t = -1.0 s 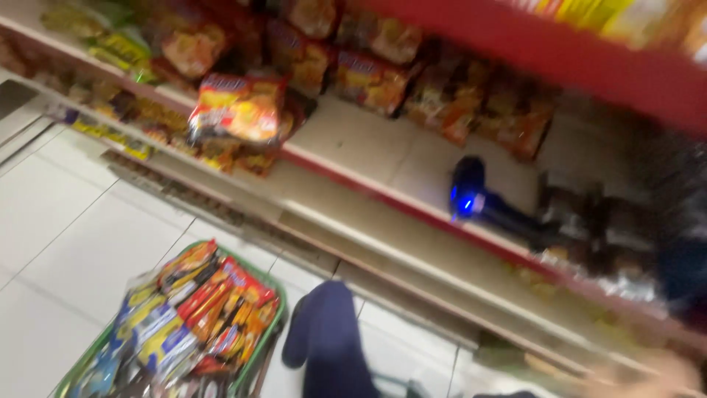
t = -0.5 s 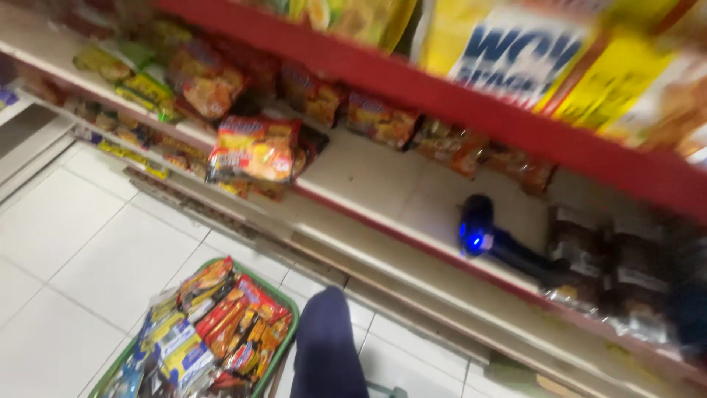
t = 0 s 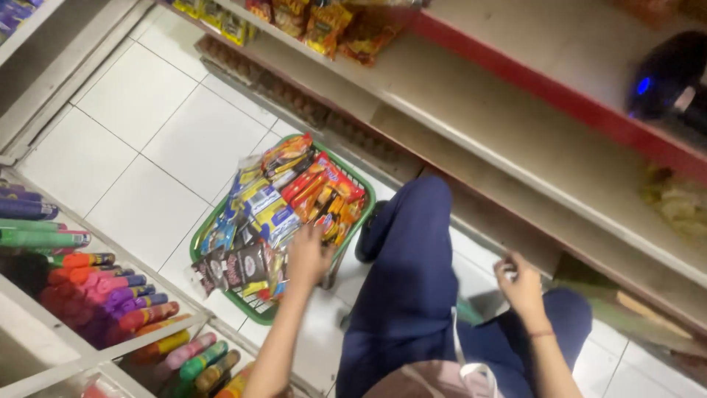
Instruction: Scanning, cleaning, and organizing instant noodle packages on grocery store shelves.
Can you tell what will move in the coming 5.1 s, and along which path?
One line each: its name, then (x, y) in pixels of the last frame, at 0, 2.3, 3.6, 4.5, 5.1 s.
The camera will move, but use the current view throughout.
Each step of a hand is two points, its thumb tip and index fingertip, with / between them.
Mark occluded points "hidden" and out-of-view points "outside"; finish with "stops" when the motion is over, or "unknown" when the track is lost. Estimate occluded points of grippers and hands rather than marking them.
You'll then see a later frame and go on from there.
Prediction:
blue cleaning cloth: hidden outside (635, 30) outside outside
black barcode scanner: (674, 83) (674, 83) outside stops
left hand: (331, 247)/(320, 226) (430, 215)/(396, 167) (559, 74)/(551, 69) (694, 92)/outside (519, 53)/(518, 40)
right hand: (494, 268)/(499, 257) outside outside (706, 189)/outside (706, 191)/outside

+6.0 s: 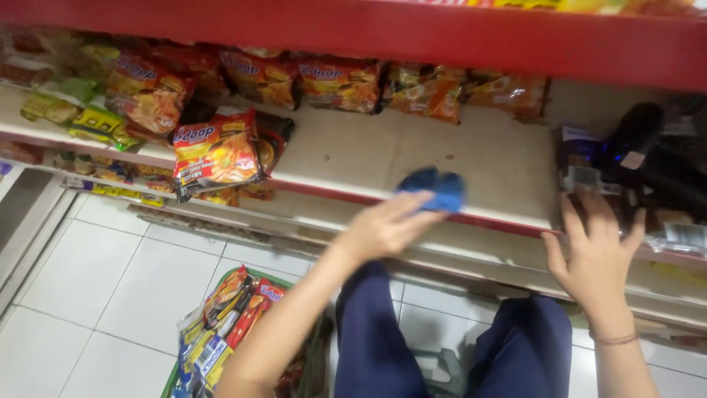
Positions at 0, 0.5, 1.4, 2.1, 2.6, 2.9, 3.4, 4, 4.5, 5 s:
blue cleaning cloth: (433, 190) (415, 202) (535, 145) (525, 176) stops
red Sedaap noodle packet: (217, 153) (217, 153) (235, 147) (175, 174) (181, 143) (264, 110) (269, 99) (256, 79) stops
red and black noodle packet: (273, 138) (273, 138) (273, 138) (223, 120) (263, 94) hidden hidden hidden hidden hidden
red Sedaap noodle packet: (149, 94) (149, 94) (149, 94) (149, 94) (149, 94) (149, 94) (149, 94) (153, 87) (147, 90) (265, 122)
left hand: (420, 222)/(436, 215) (418, 223)/(428, 211) (221, 173)/(180, 158) (184, 201)/(156, 173) (196, 168)/(170, 143) (264, 135)/(250, 109) (273, 114)/(228, 74) (203, 101)/(150, 89) (150, 99)/(110, 86) (253, 129)/(200, 94)
right hand: (544, 235)/(565, 202) (546, 232)/(562, 199) (507, 172)/(533, 125) (286, 145)/(263, 121) (288, 114)/(305, 72) (340, 105)/(340, 88) (377, 122)/(397, 86) (380, 120)/(399, 94) (379, 129)/(417, 74) (297, 141)/(312, 109)

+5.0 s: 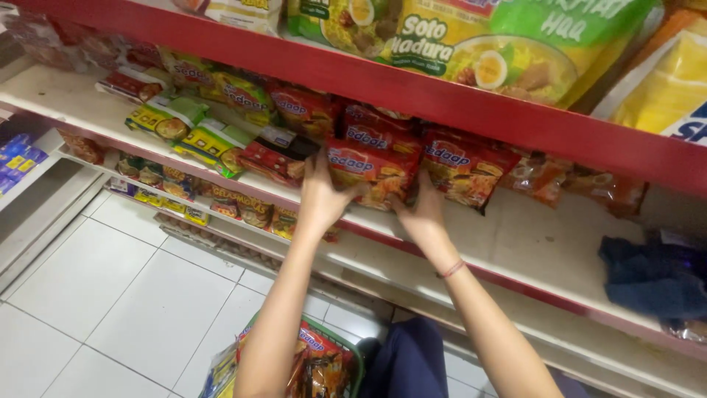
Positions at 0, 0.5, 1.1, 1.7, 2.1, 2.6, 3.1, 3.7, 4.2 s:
blue cleaning cloth: (652, 280) (652, 280) (652, 280) (652, 280) (652, 280) (652, 280) (652, 280) (662, 294) (572, 234)
red Sedaap noodle packet: (370, 174) (377, 171) (355, 157) (373, 175) (372, 175) (372, 176) (374, 176) (390, 179) (390, 179)
red and black Sedaap noodle packet: (278, 155) (277, 149) (397, 192) (483, 194) (462, 198) (458, 199) (448, 197) (467, 202) (467, 202)
left hand: (361, 179)/(318, 137) (282, 161)/(273, 143) (332, 169)/(331, 159) (367, 194)/(332, 148) (365, 194)/(330, 150) (364, 193)/(335, 146) (368, 196)/(338, 144) (504, 259)/(497, 236) (564, 254)/(561, 228)
right hand: (391, 196)/(411, 169) (393, 193)/(418, 164) (390, 201)/(414, 169) (468, 209)/(508, 185) (465, 223)/(487, 196) (460, 209)/(512, 176) (447, 211)/(496, 175) (647, 308)/(689, 279) (689, 322)/(699, 294)

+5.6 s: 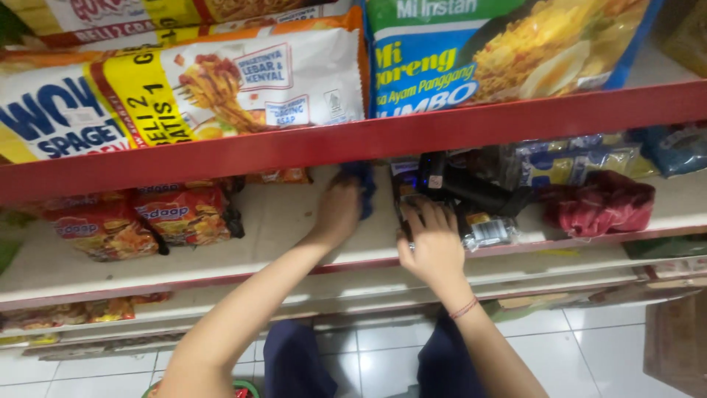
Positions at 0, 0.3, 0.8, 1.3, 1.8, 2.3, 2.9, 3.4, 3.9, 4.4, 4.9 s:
blue cleaning cloth: (358, 186) (384, 219) (337, 217) (325, 232) (320, 266) (216, 278) (103, 273) (104, 280) (105, 287) (93, 284) (244, 275)
left hand: (356, 197)/(356, 188) (376, 227)/(381, 221) (330, 227)/(332, 219) (336, 248)/(331, 247) (308, 282)/(319, 276) (213, 298)/(213, 291) (116, 285)/(118, 286) (185, 274)/(189, 278) (111, 289)/(119, 287) (98, 304)/(86, 293) (231, 300)/(224, 282)
right hand: (402, 233)/(405, 204) (402, 236)/(404, 207) (404, 236)/(407, 210) (413, 235)/(410, 211) (418, 224)/(413, 209) (430, 224)/(430, 217) (241, 243)/(203, 222) (190, 224)/(138, 227) (185, 227)/(137, 226) (199, 222)/(149, 225) (269, 273)/(238, 255)

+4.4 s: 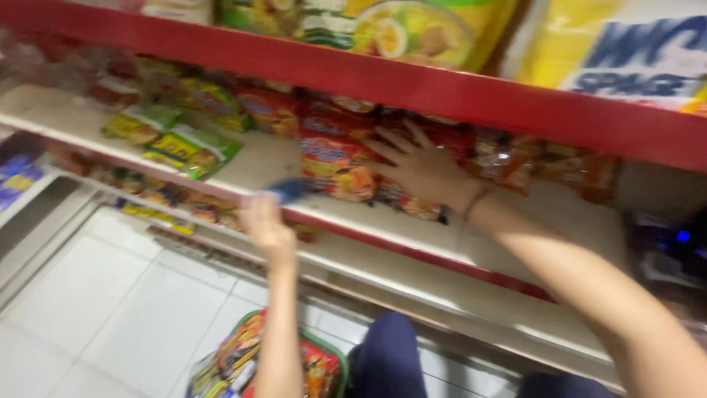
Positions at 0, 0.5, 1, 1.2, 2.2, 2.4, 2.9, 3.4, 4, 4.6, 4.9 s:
blue cleaning cloth: (283, 192) (463, 253) (580, 288) outside (660, 270) (640, 208) (697, 237) (692, 238) outside outside outside
black barcode scanner: (692, 243) (692, 243) (692, 243) (692, 243) (692, 243) (692, 243) (692, 243) (692, 243) (692, 243) (619, 264) (498, 206)
left hand: (282, 212)/(279, 198) (412, 267)/(412, 246) (524, 298)/(541, 281) (580, 333)/(611, 330) (564, 227)/(551, 220) (545, 216)/(552, 195) (564, 224)/(588, 210) (558, 230)/(578, 220) (593, 270)/(603, 238) (640, 303)/(614, 279) (528, 234)/(505, 215)
right hand: (401, 180)/(363, 163) (479, 262)/(465, 232) outside outside outside outside outside outside outside (677, 329)/outside outside

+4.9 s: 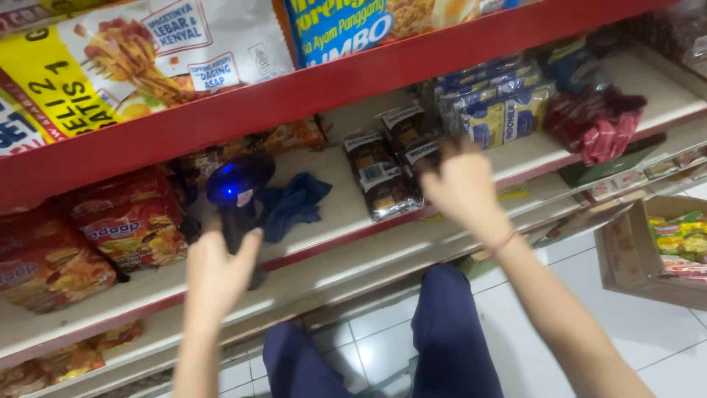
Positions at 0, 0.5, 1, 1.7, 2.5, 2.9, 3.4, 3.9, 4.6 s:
black barcode scanner: (241, 216) (219, 229) (225, 224) (215, 232) stops
brown Indomilk sachet pack: (379, 176) (379, 176) (379, 176) (383, 187) (375, 188) (391, 173) (411, 159) (410, 162) (391, 169)
brown Indomilk sachet pack: (415, 146) (422, 160) (422, 149) (407, 138) (406, 132) (427, 125) (411, 134) (432, 129) (388, 135)
left hand: (256, 229)/(240, 223) (224, 238)/(214, 226) (229, 235)/(213, 211) (366, 189)/(381, 176) (386, 174)/(390, 174) (386, 158)/(395, 153) (410, 164)/(421, 150) (393, 176)/(388, 115) (388, 168)/(357, 120)
right hand: (418, 172)/(437, 156) (428, 171)/(465, 129) (427, 163)/(447, 105) (422, 159)/(408, 110) (391, 128)/(371, 102) (392, 110)/(383, 78) (396, 124)/(388, 100) (411, 130)/(414, 115) (420, 167)/(387, 113)

